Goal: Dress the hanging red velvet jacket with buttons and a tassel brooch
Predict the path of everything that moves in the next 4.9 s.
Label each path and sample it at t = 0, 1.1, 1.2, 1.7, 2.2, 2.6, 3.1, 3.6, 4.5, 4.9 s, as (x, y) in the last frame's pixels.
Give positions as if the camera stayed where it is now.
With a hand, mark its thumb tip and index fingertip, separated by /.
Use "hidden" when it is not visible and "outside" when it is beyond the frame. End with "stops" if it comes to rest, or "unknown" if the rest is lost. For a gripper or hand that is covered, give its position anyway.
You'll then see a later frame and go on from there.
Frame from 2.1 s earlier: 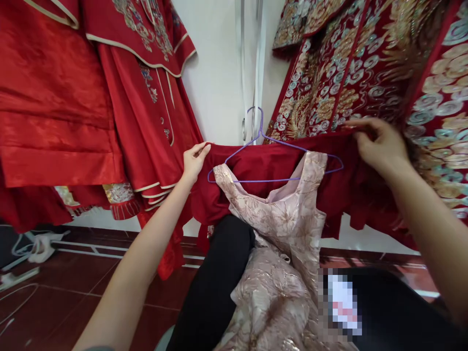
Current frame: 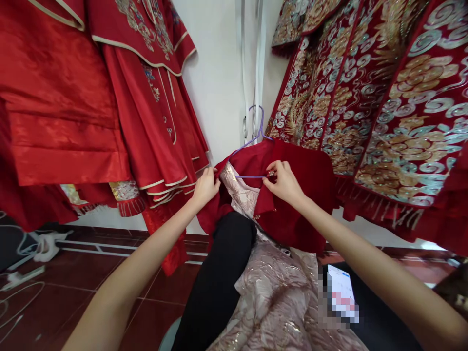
left hand: (217, 179)/(218, 170) (255, 184)/(257, 178) (257, 184)/(259, 179) (257, 180)/(258, 177) (267, 179)/(261, 179) (264, 180)/(263, 179) (263, 182)/(263, 182) (264, 185)/(267, 177) (247, 199)/(255, 200) (234, 205)/(228, 197)
right hand: (265, 179)/(268, 170) (271, 178)/(267, 176) (270, 177)/(266, 175) (269, 177)/(264, 175) (270, 174)/(264, 173) (269, 177)/(267, 174) (266, 181)/(271, 177) (267, 186)/(278, 173) (248, 201)/(248, 194) (244, 198)/(244, 193)

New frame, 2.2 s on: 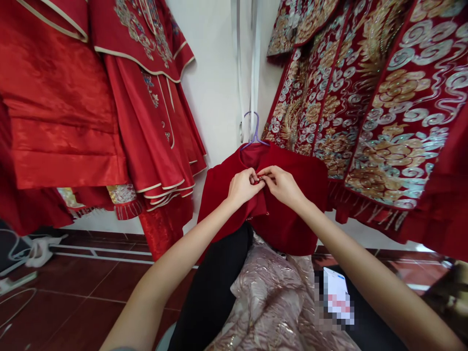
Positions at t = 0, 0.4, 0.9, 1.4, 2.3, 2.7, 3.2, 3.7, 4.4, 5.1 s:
left hand: (262, 183)/(257, 182) (260, 184)/(259, 182) (258, 185)/(259, 185) (260, 188)/(262, 180) (244, 202)/(252, 203) (231, 207)/(225, 200) (234, 204)/(232, 199) (236, 202)/(234, 198) (235, 201)/(236, 198) (239, 196)/(237, 197)
right hand: (265, 177)/(259, 176) (264, 180)/(262, 178) (261, 184)/(266, 181) (262, 189)/(272, 177) (243, 204)/(243, 197) (240, 201)/(241, 196) (237, 201)/(236, 199) (238, 199)/(235, 197) (240, 199)/(236, 197) (241, 195)/(239, 193)

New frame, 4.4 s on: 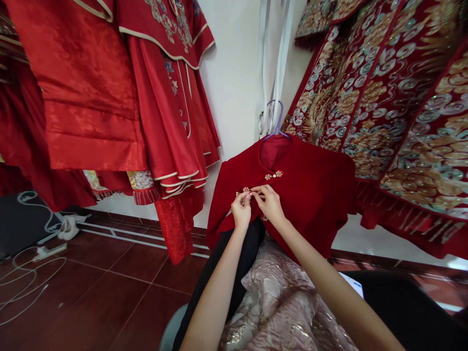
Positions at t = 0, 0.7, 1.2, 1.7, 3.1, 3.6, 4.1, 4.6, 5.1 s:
left hand: (249, 195)/(250, 192) (253, 190)/(251, 191) (243, 204)/(247, 199) (247, 212)/(246, 207) (256, 217)/(256, 213) (253, 218)/(255, 216) (254, 220)/(255, 217) (253, 220)/(257, 218) (249, 219)/(252, 213)
right hand: (255, 193)/(251, 191) (255, 189)/(253, 187) (280, 214)/(277, 212) (262, 223)/(263, 219) (262, 216)/(259, 213) (260, 216)/(259, 216) (260, 217)/(260, 217) (260, 217)/(263, 216) (285, 212)/(288, 204)

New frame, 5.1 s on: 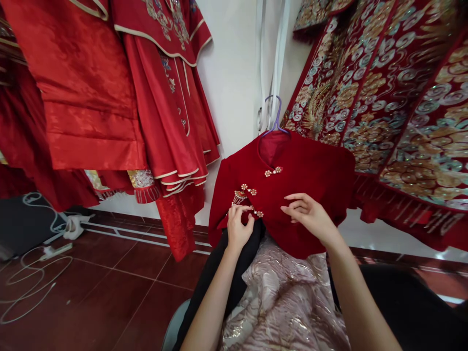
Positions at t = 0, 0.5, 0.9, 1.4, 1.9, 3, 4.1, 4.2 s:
left hand: (249, 215)/(252, 209) (256, 215)/(255, 214) (254, 215)/(253, 214) (258, 212)/(259, 218) (251, 188)/(260, 186) (252, 190)/(251, 184) stops
right hand: (284, 207)/(287, 199) (266, 222)/(261, 210) (263, 228)/(257, 219) (269, 235)/(258, 225) (304, 236)/(288, 225) (403, 248)/(376, 223) (388, 248)/(359, 223) (376, 245)/(348, 224)

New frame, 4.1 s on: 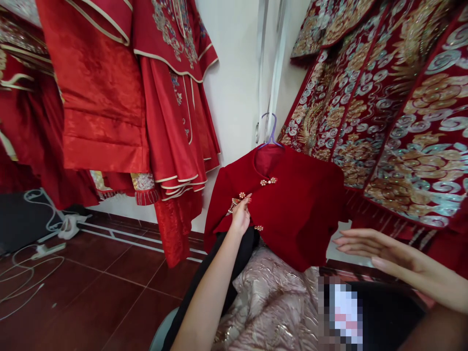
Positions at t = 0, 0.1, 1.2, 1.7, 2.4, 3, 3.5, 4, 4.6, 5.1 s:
pink brocade sleeveless dress: (273, 289) (273, 289) (273, 289) (273, 289) (273, 289) (273, 289) (279, 259) (278, 258) (278, 266) (279, 264)
red velvet jacket with brooch: (275, 205) (275, 205) (282, 201) (284, 201) (283, 198) (277, 169) (225, 208) stops
left hand: (248, 198)/(250, 194) (248, 198)/(249, 194) (272, 183)/(272, 180) (274, 182)/(272, 181) (247, 190)/(246, 188) (242, 177)/(234, 165) (239, 169)/(232, 169) (223, 172)/(225, 170) (222, 184)/(226, 185) (237, 173)/(242, 177)
right hand: (368, 260)/(343, 234) (356, 256)/(333, 235) (340, 249)/(318, 233) (340, 249)/(319, 234) (260, 176)/(284, 174) (316, 167)/(323, 158) (313, 159)/(323, 167) (338, 171)/(330, 168) unknown

